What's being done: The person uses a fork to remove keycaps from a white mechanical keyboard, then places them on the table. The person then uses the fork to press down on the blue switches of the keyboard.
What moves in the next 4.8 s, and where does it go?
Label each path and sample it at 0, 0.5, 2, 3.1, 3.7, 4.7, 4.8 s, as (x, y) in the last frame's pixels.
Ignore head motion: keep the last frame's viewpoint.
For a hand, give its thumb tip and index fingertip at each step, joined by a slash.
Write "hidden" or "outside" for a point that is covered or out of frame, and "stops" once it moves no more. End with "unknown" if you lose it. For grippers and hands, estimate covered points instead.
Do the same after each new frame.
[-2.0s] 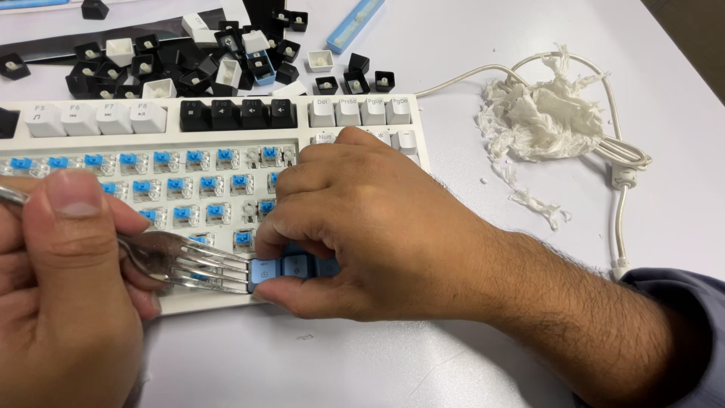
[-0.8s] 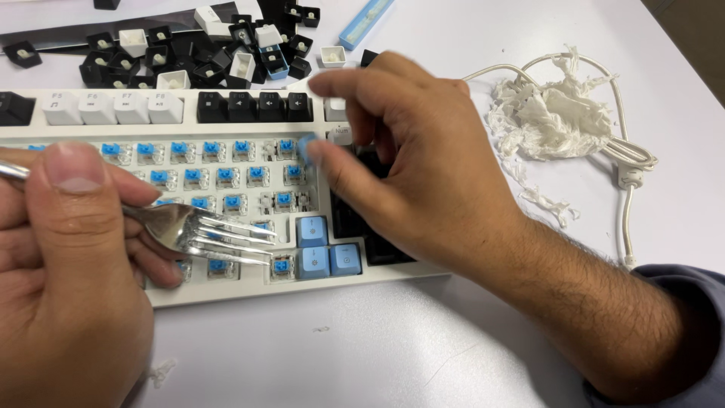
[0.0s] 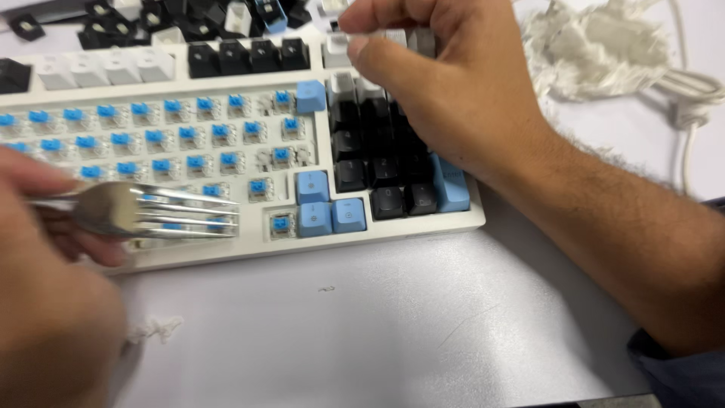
metal fork: (62, 206) (49, 219) (131, 155) (93, 136) (79, 129) (78, 148) (79, 150)
white mechanical keyboard: (136, 156) (136, 156) (136, 156) (100, 159) (104, 173) (67, 202) (67, 202)
small light blue keycap: (310, 96) (310, 96) (310, 96) (310, 96) (310, 96) (295, 72) (292, 70)
left hand: (11, 179)/(76, 198) (44, 183)/(105, 212) (59, 89)/(143, 163) (32, 61)/(129, 151) outside/(99, 136) outside/(102, 161) outside/(100, 160)
right hand: (362, 51)/(352, 35) (327, 44)/(321, 23) (296, 214)/(294, 201) (339, 128)/(335, 70) (346, 143)/(349, 77) (305, 81)/(300, 67) (305, 81)/(296, 50)

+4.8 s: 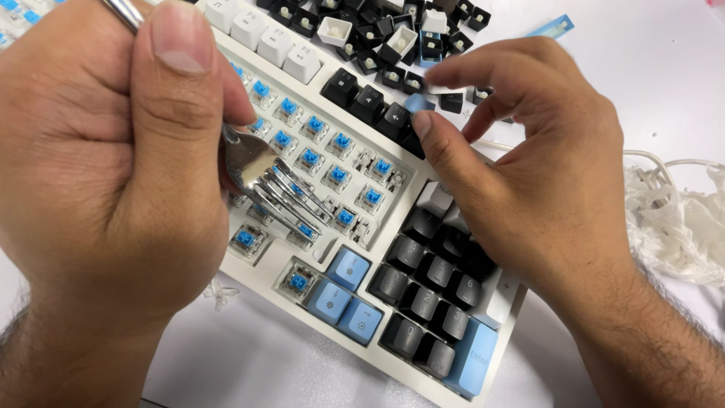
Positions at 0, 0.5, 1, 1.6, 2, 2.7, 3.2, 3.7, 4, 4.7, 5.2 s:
metal fork: (215, 122) (227, 119) (294, 162) (349, 200) (387, 227) (401, 50) (371, 64) (344, 58) (337, 95) (370, 99) (496, 145)
left hand: (172, 50)/(224, 135) (193, 65)/(237, 129) (226, 58)/(283, 134) (392, 106)/(377, 136) (388, 80)/(351, 151) (429, 62)/(368, 144) (435, 80)/(369, 130) (410, 65)/(360, 123) (379, 54)/(354, 113) (438, 97)/(371, 139) (506, 160)/(417, 186)
right hand: (427, 120)/(433, 89) (419, 226)/(410, 194) (396, 310)/(392, 278) (423, 251)/(442, 210) (424, 248)/(439, 216) (422, 241)/(438, 210) (414, 233)/(429, 198) (406, 237)/(421, 205) (398, 237)/(420, 206) (394, 243)/(420, 214) (398, 238)/(423, 203)

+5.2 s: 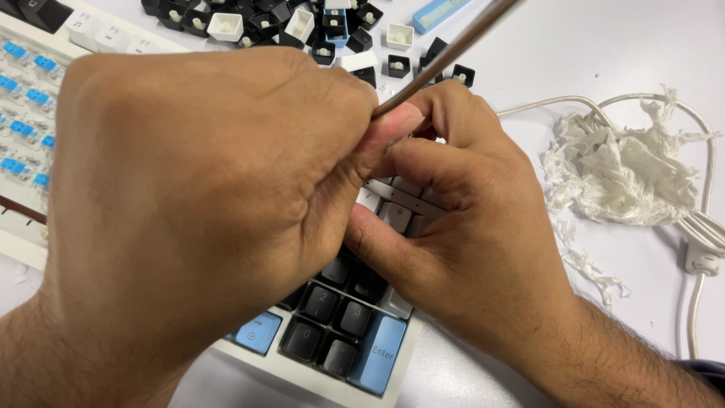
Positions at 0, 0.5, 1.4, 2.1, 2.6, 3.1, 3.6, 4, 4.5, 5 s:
metal fork: (387, 104) (326, 72) (240, 56) (222, 55) (206, 58) (196, 65) (242, 85) (235, 75) (186, 74) (162, 100)
left hand: (399, 116)/(328, 154) (356, 83)/(272, 156) (284, 37)/(269, 118) (260, 31)/(269, 103) outside/(218, 47) outside/(216, 68) outside/(262, 98) outside/(256, 68) (174, 1)/(221, 95) (180, 35)/(225, 116)
right hand: (339, 212)/(356, 175) (335, 219)/(350, 187) (331, 210)/(347, 185) (333, 209)/(348, 185) (333, 223)/(354, 189) (340, 217)/(329, 187) (338, 214)/(340, 193) (342, 213)/(347, 194) (346, 209)/(344, 196) (344, 204)/(347, 184)

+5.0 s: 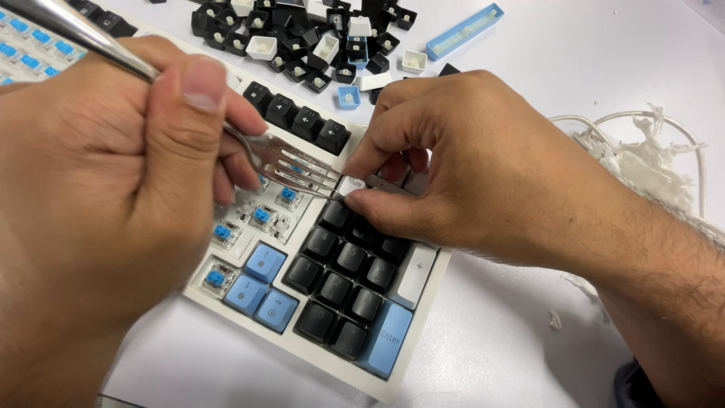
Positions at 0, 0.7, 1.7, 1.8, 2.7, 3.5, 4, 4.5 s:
metal fork: (198, 104) (226, 90) (218, 75) (227, 75) (270, 50) (310, 57) (303, 45) (242, 82)
white Num keycap: (351, 186) (351, 186) (351, 186) (351, 186) (358, 203) (355, 210) (356, 206) (358, 205)
left hand: (216, 50)/(249, 120) (219, 13)/(248, 102) (228, 35)/(265, 115) (235, 40)/(271, 118) (305, 43)/(305, 114) (343, 82)/(306, 133) (340, 61)/(323, 119) (258, 62)/(287, 129)
right hand: (355, 204)/(358, 186) (355, 195)/(359, 183) (365, 205)/(365, 186) (369, 205)/(366, 186) (373, 219)/(384, 209) (373, 219)/(381, 209) (374, 212)/(378, 204) (361, 216)/(377, 203)

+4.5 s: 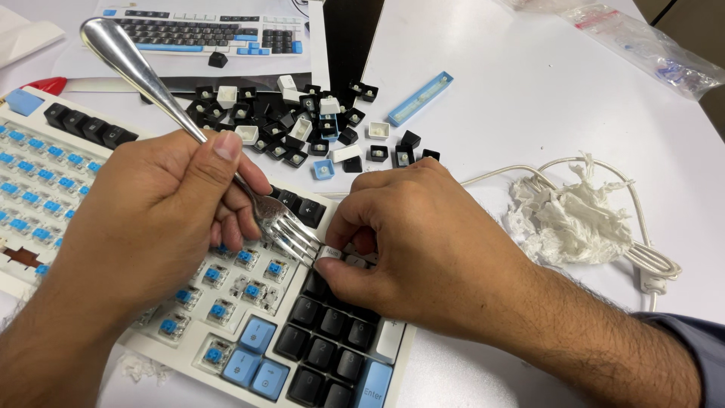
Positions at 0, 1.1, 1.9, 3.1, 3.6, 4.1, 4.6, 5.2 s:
metal fork: (215, 156) (166, 148) (186, 153) (312, 102) (282, 115) (359, 113) (371, 136) (369, 141)
left hand: (229, 140)/(260, 192) (168, 116)/(215, 174) (192, 121)/(230, 162) (337, 111)/(295, 162) (314, 131)/(306, 175) (378, 143)/(348, 168) (386, 165)/(345, 186) (388, 163)/(345, 190)
right hand: (326, 268)/(342, 256) (381, 201)/(375, 192) (335, 235)/(346, 206) (345, 236)/(362, 215) (352, 245)/(371, 226) (355, 248)/(374, 223) (352, 249)/(378, 228) (360, 245)/(376, 225)

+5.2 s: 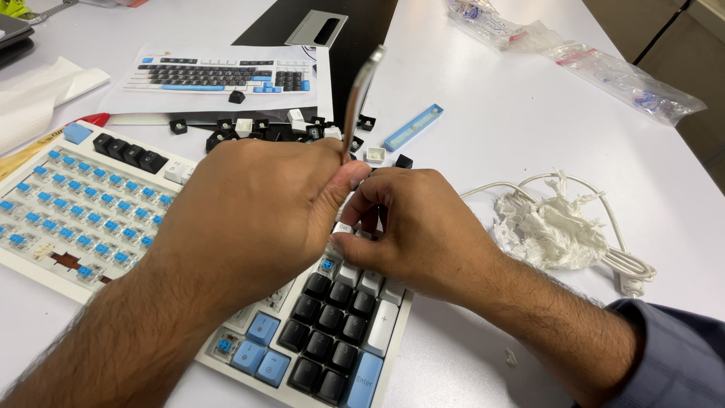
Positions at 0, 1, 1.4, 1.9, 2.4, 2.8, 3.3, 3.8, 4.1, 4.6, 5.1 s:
metal fork: (346, 153) (237, 143) (212, 135) (235, 141) (220, 139) (181, 135) (151, 128) (180, 116) (175, 120) (190, 122) (195, 122)
white mechanical keyboard: (185, 254) (185, 254) (185, 254) (185, 254) (185, 254) (185, 254) (185, 254) (185, 254) (185, 254) (174, 271) (166, 253)
white Del keycap: (341, 231) (333, 223) (350, 177) hidden hidden hidden hidden hidden hidden hidden hidden
left hand: (360, 171)/(327, 194) (244, 123)/(273, 175) (218, 114)/(254, 164) (252, 131)/(275, 179) (229, 119)/(256, 168) (180, 110)/(216, 153) (154, 105)/(181, 148) (193, 105)/(212, 147) (187, 108)/(210, 147) (206, 121)/(222, 157) (218, 124)/(218, 151)
right hand: (343, 245)/(359, 229) (327, 236)/(348, 225) (342, 193)/(356, 173) (335, 239)/(350, 229) (334, 250)/(340, 232) (345, 249)/(355, 230) (284, 235)/(292, 202) (259, 225)/(281, 199) (259, 221)/(284, 204) (273, 226)/(294, 206) (261, 224)/(291, 208)

